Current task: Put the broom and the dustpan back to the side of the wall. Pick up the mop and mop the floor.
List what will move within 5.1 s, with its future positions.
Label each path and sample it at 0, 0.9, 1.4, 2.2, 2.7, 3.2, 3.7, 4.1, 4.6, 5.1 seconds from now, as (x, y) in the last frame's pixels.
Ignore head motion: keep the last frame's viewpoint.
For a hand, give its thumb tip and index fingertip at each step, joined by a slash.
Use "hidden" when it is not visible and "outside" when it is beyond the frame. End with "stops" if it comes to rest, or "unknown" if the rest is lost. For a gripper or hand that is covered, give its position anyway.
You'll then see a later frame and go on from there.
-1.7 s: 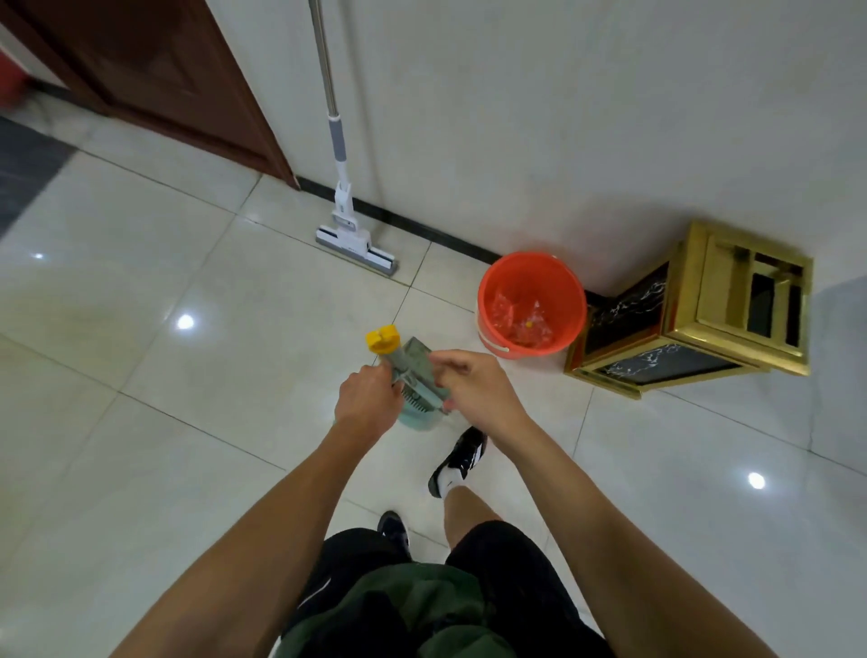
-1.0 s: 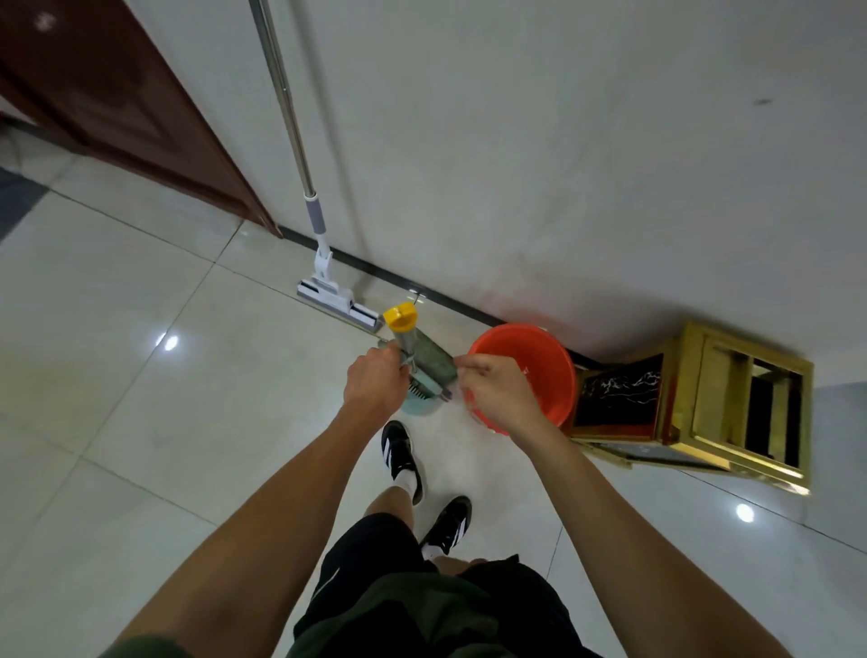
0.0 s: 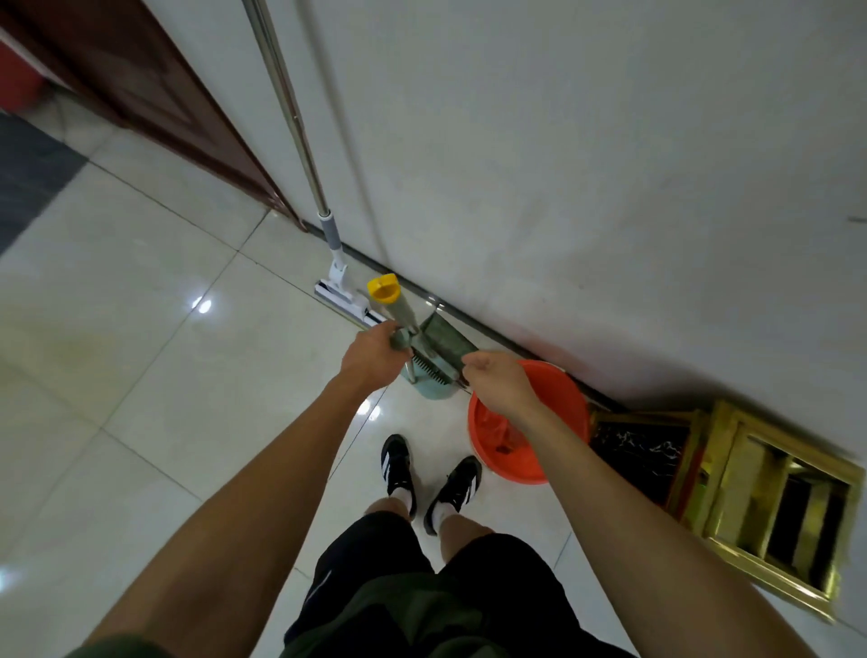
white sponge mop with metal handle: (301, 142) (301, 142) (371, 116) (237, 190) (130, 328) (56, 500) (89, 556) (187, 647) (326, 629) (396, 608)
left hand: (409, 347)/(403, 336) (272, 146)/(258, 128) (299, 93)/(297, 93) (155, 192)/(160, 182) outside/(7, 422) outside outside outside outside outside
right hand: (471, 370)/(465, 378) (310, 98)/(320, 84) outside outside outside outside outside outside outside outside

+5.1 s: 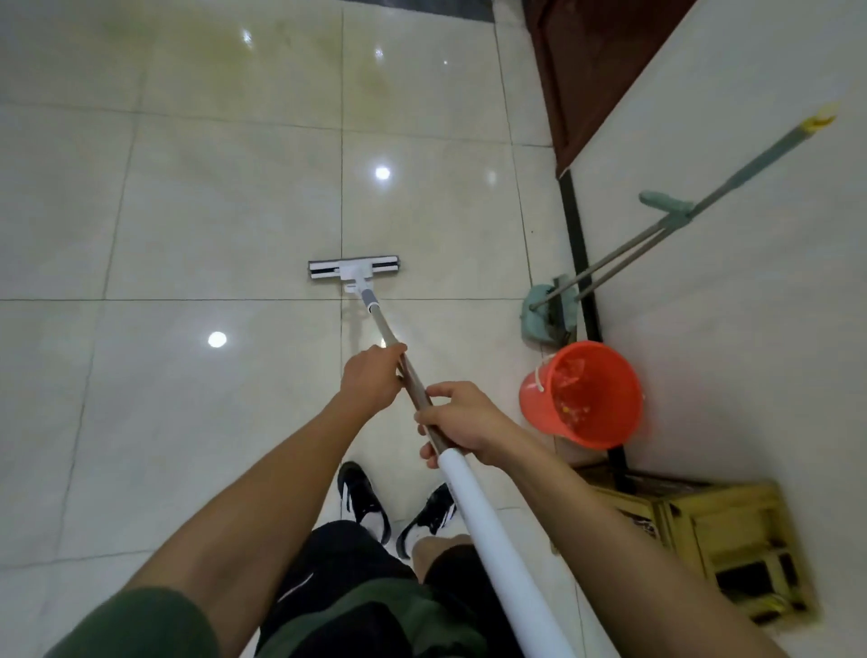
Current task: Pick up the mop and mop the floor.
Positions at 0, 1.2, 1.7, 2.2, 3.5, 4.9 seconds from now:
white sponge mop with metal handle: (412, 383) (424, 423) (408, 379) (349, 311) (191, 80) outside
left hand: (402, 375)/(404, 349) (419, 391)/(415, 384) (403, 351)/(398, 344) (340, 276)/(333, 274) (185, 85)/(176, 83) outside
right hand: (424, 423)/(430, 394) (433, 458)/(441, 461) (419, 412)/(421, 416) (363, 341)/(366, 344) (207, 73)/(211, 70) outside

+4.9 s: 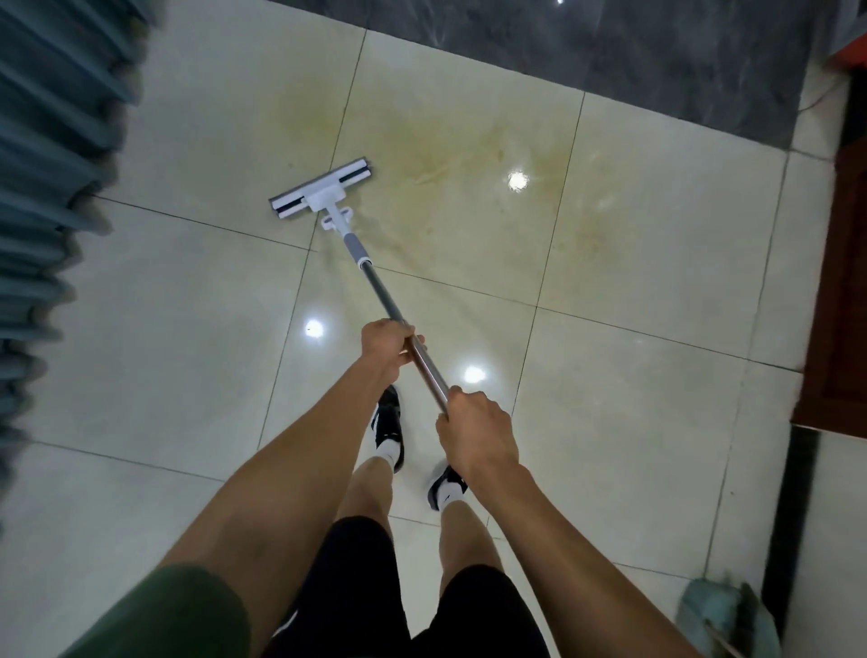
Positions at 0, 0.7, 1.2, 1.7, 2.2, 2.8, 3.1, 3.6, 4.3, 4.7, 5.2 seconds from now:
white sponge mop with metal handle: (424, 364) (428, 394) (414, 390) (340, 270) (246, 87) (327, 178) (405, 273) (410, 251) (333, 56) (378, 130) (500, 309)
left hand: (413, 336)/(411, 331) (418, 357)/(402, 339) (402, 345)/(389, 329) (334, 234)/(325, 224) (248, 67)/(247, 63) (325, 151)/(323, 148) (401, 241)/(400, 235) (403, 217)/(394, 204) (337, 35)/(335, 36) (380, 106)/(377, 105) (485, 268)/(471, 257)
right hand: (455, 410)/(457, 409) (444, 450)/(446, 448) (429, 441)/(430, 427) (338, 301)/(340, 301) (234, 99)/(240, 106) (326, 197)/(325, 185) (415, 312)/(413, 287) (420, 282)/(415, 262) (332, 57)/(330, 52) (380, 138)/(390, 129) (527, 338)/(514, 324)

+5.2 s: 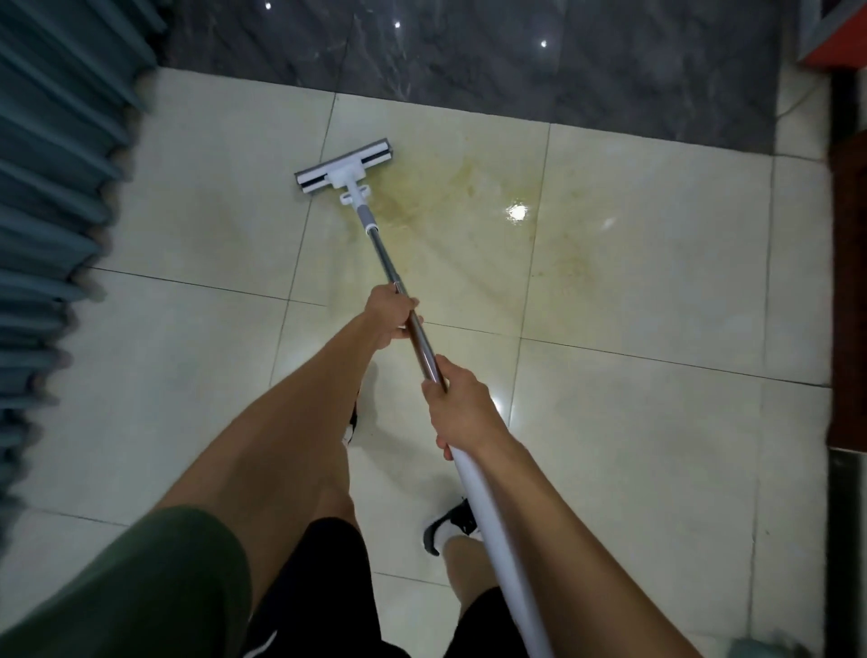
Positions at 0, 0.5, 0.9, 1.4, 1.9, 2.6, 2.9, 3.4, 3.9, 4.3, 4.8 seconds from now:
white sponge mop with metal handle: (423, 347) (434, 321) (416, 184) (476, 199) (685, 319) (613, 215) (560, 147) (591, 252) (667, 493) (650, 433) (599, 200)
left hand: (414, 305)/(404, 296) (421, 278)/(410, 273) (402, 164)/(399, 158) (455, 176)/(449, 175) (643, 292)/(632, 292) (576, 198)/(575, 195) (531, 135)/(528, 132) (568, 225)/(561, 222) (642, 433)/(634, 427) (620, 372)/(619, 363) (587, 177)/(592, 164)
right hand: (433, 379)/(425, 364) (448, 343)/(445, 324) (427, 188)/(428, 176) (497, 205)/(496, 193) (759, 349)/(733, 325) (663, 222)/(644, 213) (601, 141)/(587, 142) (638, 270)/(626, 256) (723, 572)/(698, 534) (690, 485)/(678, 450) (617, 215)/(614, 204)

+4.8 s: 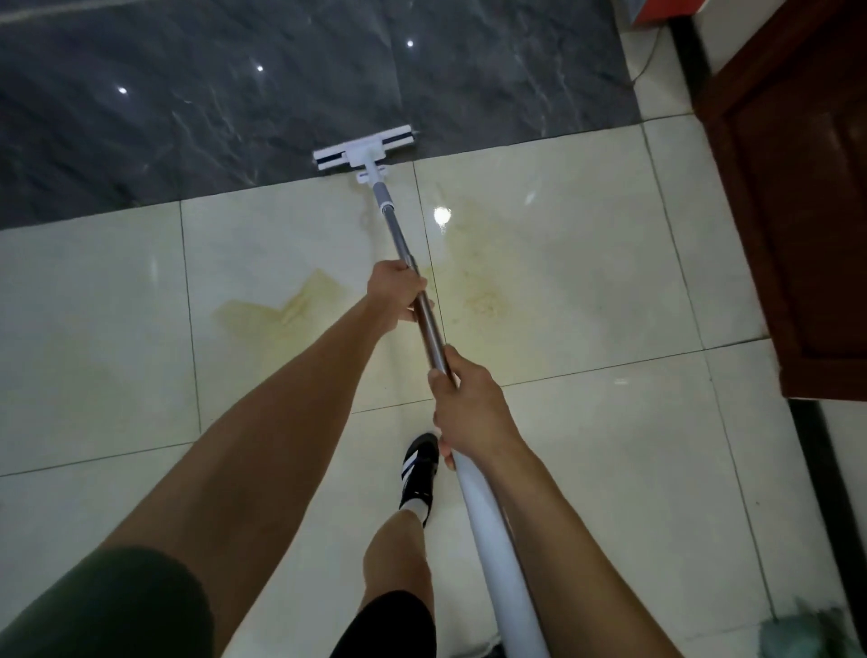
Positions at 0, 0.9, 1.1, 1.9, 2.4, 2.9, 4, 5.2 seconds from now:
white sponge mop with metal handle: (429, 330) (513, 644) outside (509, 469) (505, 377) (498, 598) (528, 610) outside
left hand: (419, 289)/(415, 279) (510, 561)/(506, 549) (531, 657)/(529, 643) (505, 401)/(505, 394) (507, 323)/(505, 320) (501, 524)/(496, 511) (525, 524)/(523, 515) outside
right hand: (439, 369)/(441, 341) outside outside (518, 532)/(518, 495) (518, 423)/(518, 396) outside outside outside

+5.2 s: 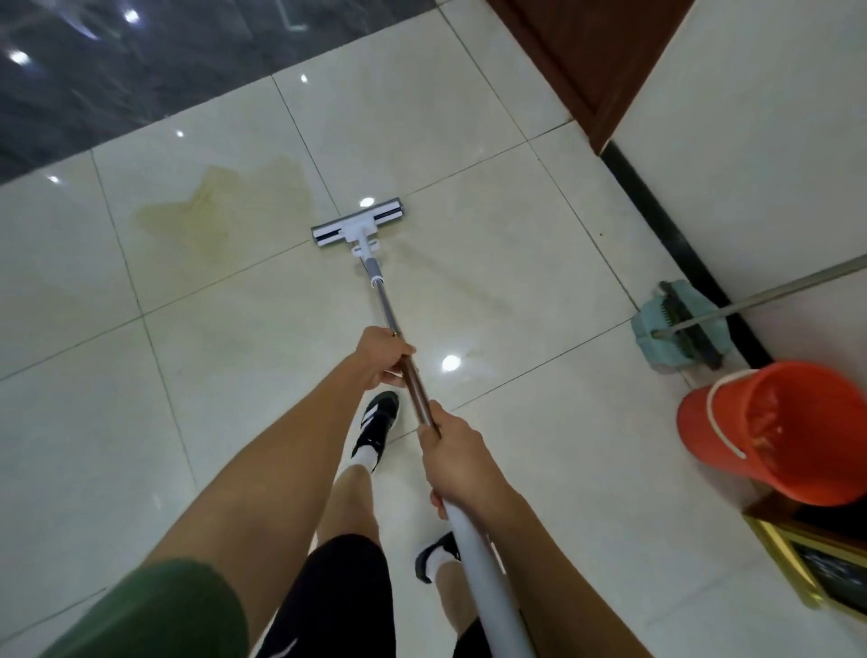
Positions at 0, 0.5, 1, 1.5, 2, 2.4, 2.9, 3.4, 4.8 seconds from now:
white sponge mop with metal handle: (415, 387) (425, 365) (404, 204) (398, 124) (504, 145) (510, 146) (396, 116) (235, 68) (353, 187)
left hand: (411, 354)/(406, 352) (413, 326)/(410, 325) (389, 190)/(385, 192) (389, 122)/(383, 123) (476, 151)/(469, 156) (478, 156)/(470, 157) (366, 121)/(363, 125) (220, 77)/(221, 80) (333, 193)/(331, 198)
right hand: (431, 420)/(419, 426) (436, 389)/(433, 384) (414, 199)/(413, 192) (417, 114)/(414, 112) (542, 120)/(523, 120) (550, 119)/(528, 121) (413, 85)/(400, 90) (238, 43)/(235, 50) (370, 170)/(359, 173)

